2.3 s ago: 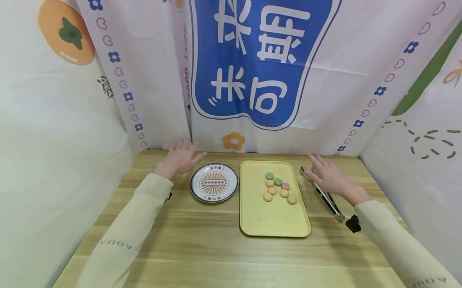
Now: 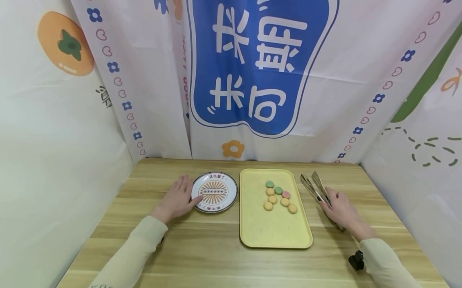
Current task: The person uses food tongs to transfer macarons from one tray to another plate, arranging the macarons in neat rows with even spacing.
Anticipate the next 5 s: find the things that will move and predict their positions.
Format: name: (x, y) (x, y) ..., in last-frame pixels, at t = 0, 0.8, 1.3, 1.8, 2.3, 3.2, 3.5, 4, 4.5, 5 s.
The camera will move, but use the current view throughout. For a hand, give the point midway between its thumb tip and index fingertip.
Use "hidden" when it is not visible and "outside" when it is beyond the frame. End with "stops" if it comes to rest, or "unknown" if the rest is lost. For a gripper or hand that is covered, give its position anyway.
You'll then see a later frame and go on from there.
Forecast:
metal food tongs: (323, 198) (323, 199) (323, 199) (323, 199) (322, 196) (317, 197) (316, 200) (313, 208) (314, 219) (313, 218)
right hand: (316, 194) (314, 196) (315, 197) (318, 203) (318, 201) (316, 206) (317, 209) (315, 217) (315, 226) (314, 224)

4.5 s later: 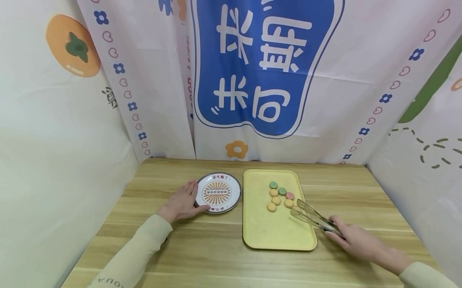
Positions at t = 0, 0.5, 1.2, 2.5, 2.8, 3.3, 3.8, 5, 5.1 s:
metal food tongs: (318, 221) (318, 220) (316, 220) (300, 208) (292, 207) (278, 198) (263, 196) (245, 188) (244, 187)
yellow macaron: (297, 210) (297, 210) (296, 210) (280, 199) (271, 197) (259, 189) (245, 188) (228, 181) (227, 180)
right hand: (319, 228) (318, 226) (316, 227) (300, 215) (293, 213) (280, 205) (265, 202) (245, 194) (244, 193)

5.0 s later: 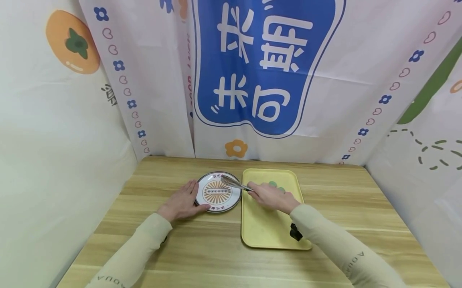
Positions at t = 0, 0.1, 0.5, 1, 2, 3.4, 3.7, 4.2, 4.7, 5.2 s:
metal food tongs: (244, 187) (243, 186) (240, 185) (239, 186) (241, 184) (255, 193) (261, 194) (275, 200) (284, 206) (287, 209)
right hand: (243, 193) (242, 192) (239, 191) (237, 190) (240, 187) (256, 196) (262, 199) (275, 206) (285, 212) (288, 215)

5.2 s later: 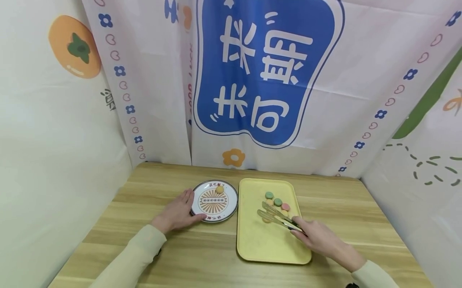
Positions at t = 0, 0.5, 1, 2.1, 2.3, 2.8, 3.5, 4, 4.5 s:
metal food tongs: (284, 221) (285, 223) (286, 224) (285, 223) (284, 221) (275, 215) (253, 205) (243, 198) (235, 194)
yellow macaron: (266, 218) (266, 218) (267, 217) (266, 214) (265, 212) (256, 205) (235, 195) (226, 188) (218, 186)
right hand: (285, 227) (286, 230) (286, 230) (284, 230) (283, 228) (273, 220) (251, 209) (242, 204) (234, 200)

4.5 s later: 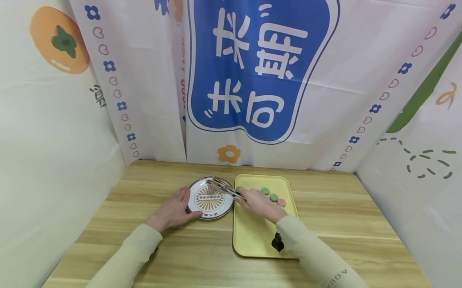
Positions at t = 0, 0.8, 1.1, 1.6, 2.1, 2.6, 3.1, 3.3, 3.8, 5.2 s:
metal food tongs: (231, 190) (227, 189) (225, 188) (225, 188) (223, 187) (226, 186) (227, 189) (229, 192) (239, 194) (269, 204)
right hand: (230, 197) (224, 193) (223, 194) (223, 194) (222, 194) (222, 191) (225, 194) (228, 199) (238, 199) (269, 210)

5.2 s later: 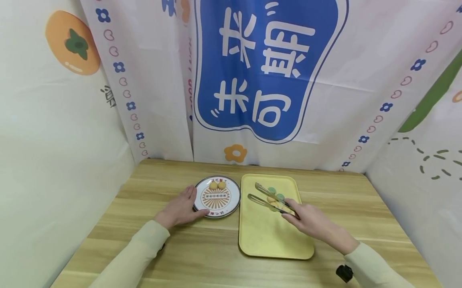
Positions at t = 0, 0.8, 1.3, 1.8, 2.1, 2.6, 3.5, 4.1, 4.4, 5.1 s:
metal food tongs: (275, 204) (290, 210) (297, 212) (303, 216) (303, 218) (303, 218) (304, 218) (301, 215) (297, 212) (291, 210)
yellow macaron: hidden (286, 209) (286, 209) (286, 209) (286, 209) (286, 209) (286, 208) (284, 202) (280, 200) (274, 198)
right hand: (275, 209) (290, 216) (296, 217) (302, 224) (303, 226) (302, 226) (303, 225) (301, 224) (297, 223) (290, 218)

